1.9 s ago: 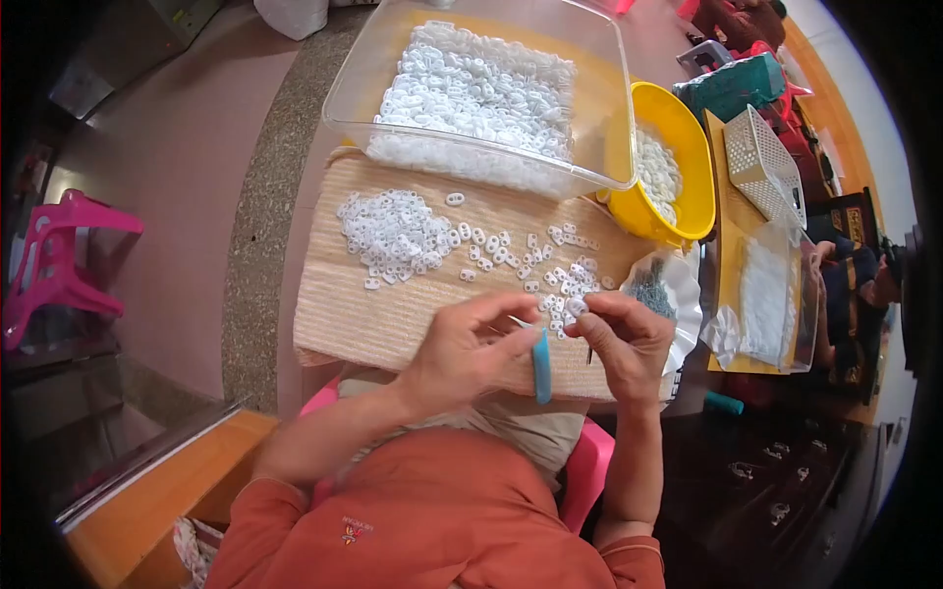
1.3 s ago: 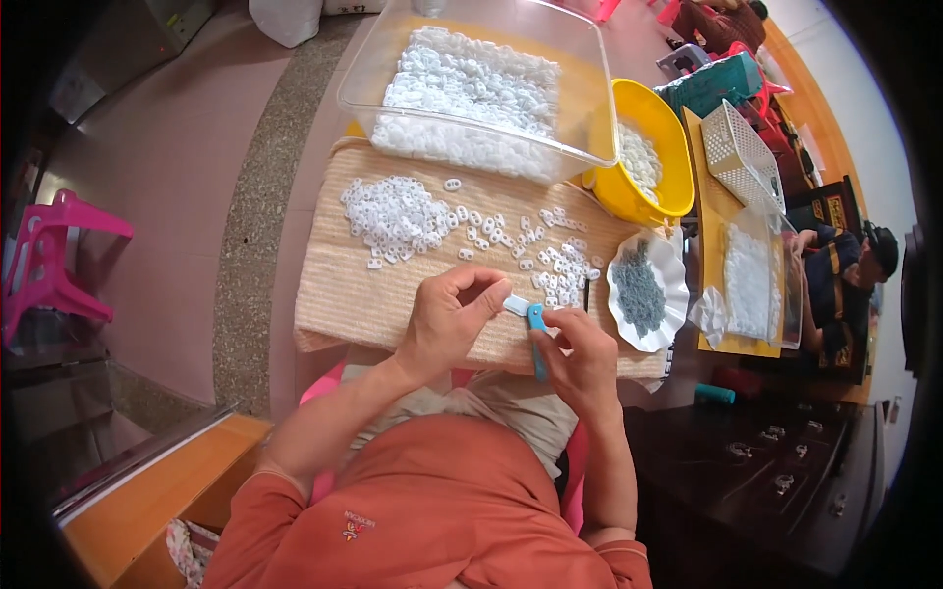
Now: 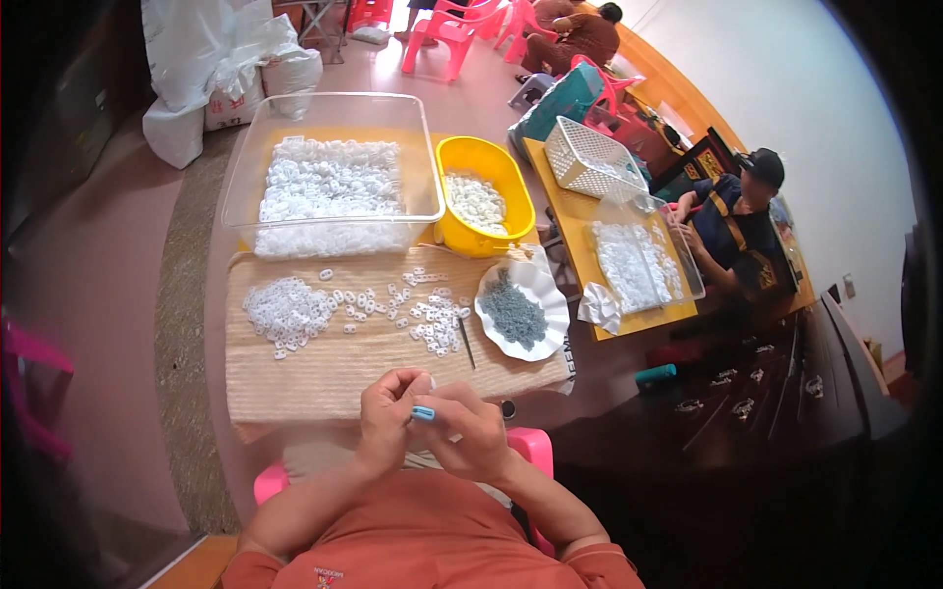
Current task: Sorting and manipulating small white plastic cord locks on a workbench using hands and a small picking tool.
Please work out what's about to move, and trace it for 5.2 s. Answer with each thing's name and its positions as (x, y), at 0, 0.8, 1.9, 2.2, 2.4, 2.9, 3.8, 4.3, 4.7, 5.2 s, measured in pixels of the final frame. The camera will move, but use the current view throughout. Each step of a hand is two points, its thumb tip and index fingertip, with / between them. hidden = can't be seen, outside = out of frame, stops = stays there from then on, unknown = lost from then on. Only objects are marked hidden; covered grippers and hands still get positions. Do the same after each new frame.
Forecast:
left hand: (422, 378)/(427, 379) (417, 383)/(420, 382) (423, 374)/(425, 373) (408, 369)/(410, 366) (418, 373)/(418, 368) (410, 372)/(407, 364) (374, 342)/(373, 332) (376, 344)/(372, 334) (384, 334)/(380, 324) (383, 331)/(396, 339)
right hand: (424, 425)/(418, 403) (861, 305)/(854, 271) (892, 331)/(907, 300) (671, 354)/(673, 341) (505, 367)/(508, 357) (468, 350)/(471, 341) (413, 323)/(413, 317) (404, 323)/(400, 314) (402, 335)/(403, 326) (400, 343)/(398, 334)

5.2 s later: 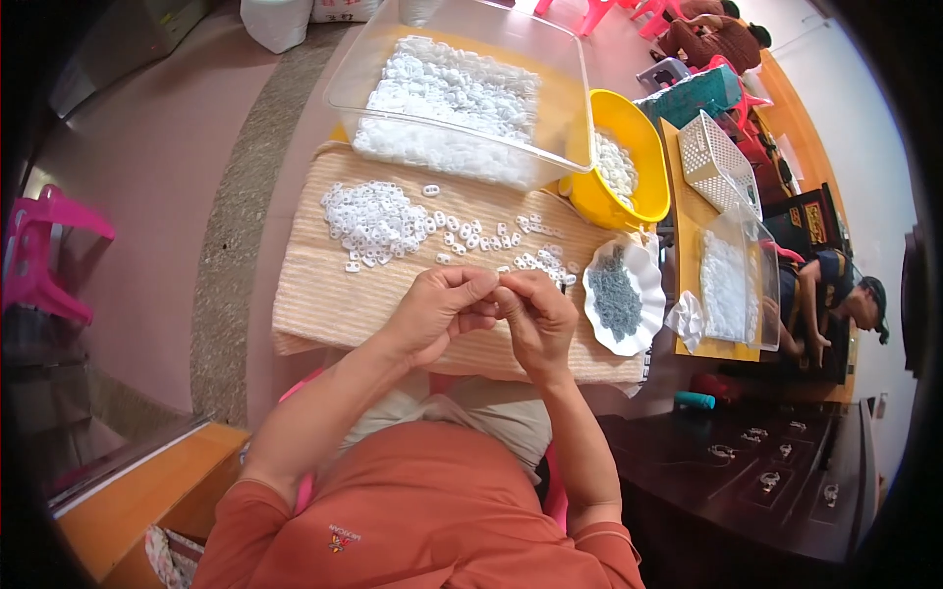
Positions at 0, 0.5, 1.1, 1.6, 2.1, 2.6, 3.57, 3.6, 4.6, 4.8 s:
white plastic cord lock base: (497, 283) (496, 300) (507, 311) (505, 314) (507, 313) (505, 312) (530, 349) stops
left hand: (486, 274)/(497, 286) (490, 281)/(498, 292) (502, 298)/(507, 308) (501, 300)/(505, 311) (502, 299)/(506, 309) (500, 299)/(505, 308) (530, 345)/(532, 358) (530, 345)/(531, 358) (528, 349)/(529, 351) (526, 351)/(526, 347)
right hand: (500, 292)/(500, 281) (517, 310)/(523, 298) (581, 299)/(603, 282) (584, 298)/(598, 286) (585, 304)/(597, 296) (586, 307)/(593, 301) (533, 354)/(537, 341) (533, 354)/(536, 342) (535, 348)/(532, 344) (537, 345)/(532, 346)

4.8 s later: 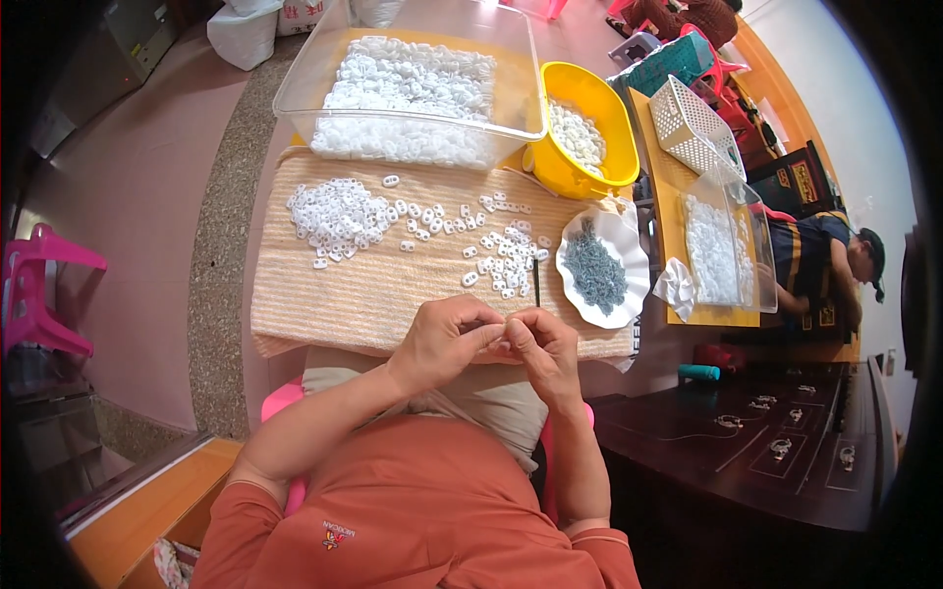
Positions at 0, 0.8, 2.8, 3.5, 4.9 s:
white plastic cord lock base: (504, 330) (502, 333) (498, 314) (497, 313) (488, 307)
left hand: (499, 330)/(499, 327) (496, 334)/(496, 328) (494, 312)/(496, 320) (487, 314)/(485, 310) (483, 305)/(491, 297)
right hand: (512, 325)/(508, 326) (512, 328)/(506, 333) (502, 322)/(503, 316) (504, 307)/(499, 318) (505, 311)/(503, 305)

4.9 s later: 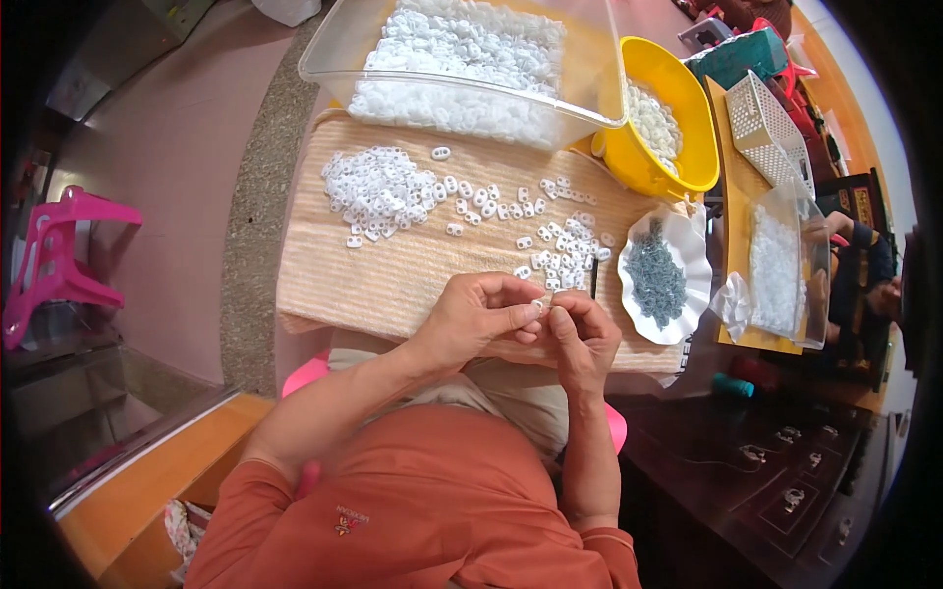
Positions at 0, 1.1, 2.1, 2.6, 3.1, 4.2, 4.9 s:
white plastic cord lock base: (538, 306) (534, 318) (533, 319) (526, 320) (502, 309) (492, 295) (491, 294)
white oval cord lock cover: (522, 272) (522, 272) (522, 272) (522, 272) (522, 272) (508, 302) (508, 312)
left hand: (533, 308)/(543, 298) (528, 319)/(534, 311) (530, 323)/(537, 313) (521, 327)/(530, 316) (496, 312)/(500, 299) (482, 299)/(486, 285) (480, 299)/(484, 285)
right hand: (554, 311)/(554, 304) (528, 334)/(548, 318) (542, 330)/(540, 321) (532, 323)/(527, 324) (543, 297)/(542, 291) (517, 312)/(515, 293) (506, 325)/(505, 301)

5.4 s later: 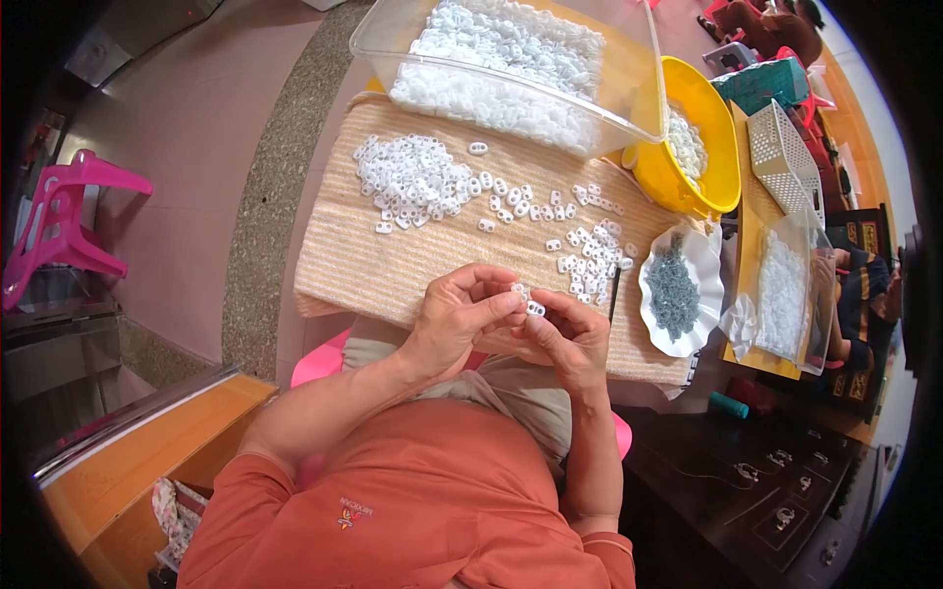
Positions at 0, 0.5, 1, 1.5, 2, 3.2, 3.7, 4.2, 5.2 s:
white oval cord lock cover: (625, 264) (625, 264) (625, 264) (625, 263) (626, 262) (578, 278) (575, 281) (554, 302) (532, 299)
right hand: (531, 320)/(531, 295) (537, 316)/(537, 294) (535, 311)/(532, 289) (593, 271)/(596, 261) (640, 272)/(633, 255) (580, 287)/(582, 263) (574, 287)/(574, 270) (566, 304)/(559, 289) (532, 313)/(535, 288)

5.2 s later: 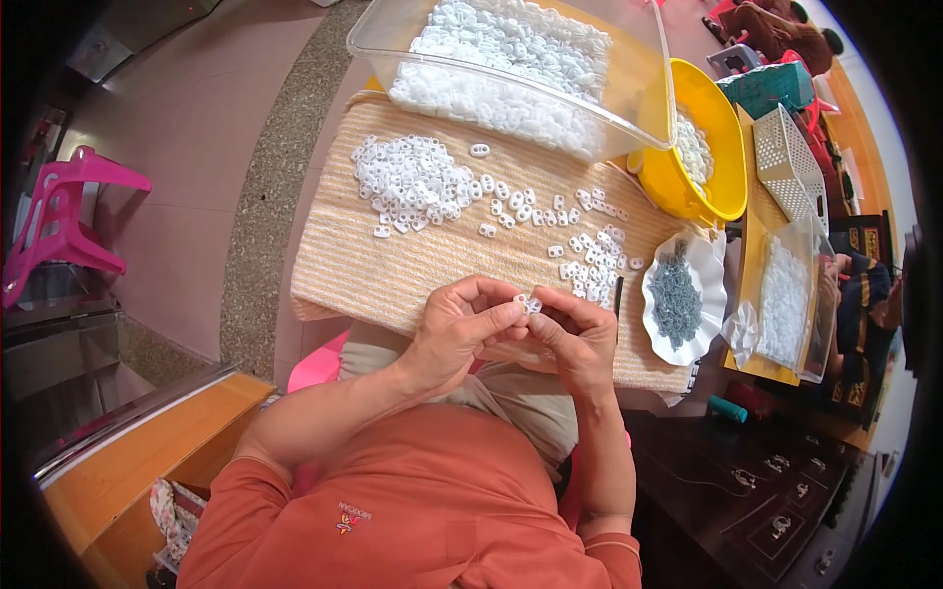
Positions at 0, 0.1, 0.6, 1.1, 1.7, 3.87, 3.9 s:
white plastic cord lock base: (522, 302) (521, 301) (523, 305) (529, 308) (530, 309) (538, 330) (538, 330)
white oval cord lock cover: (533, 305) (532, 305) (535, 305) (544, 307) (547, 309) (541, 329) (540, 329)
left hand: (512, 308)/(516, 295) (511, 307)/(516, 295) (514, 312)/(518, 299) (517, 312)/(523, 300) (517, 314)/(523, 300) (524, 328)/(521, 322) (523, 328)/(520, 323)
right hand: (533, 320)/(536, 294) (532, 321)/(535, 294) (529, 323)/(536, 289) (547, 320)/(543, 290) (549, 324)/(543, 295) (528, 347)/(533, 314) (527, 348)/(534, 316)

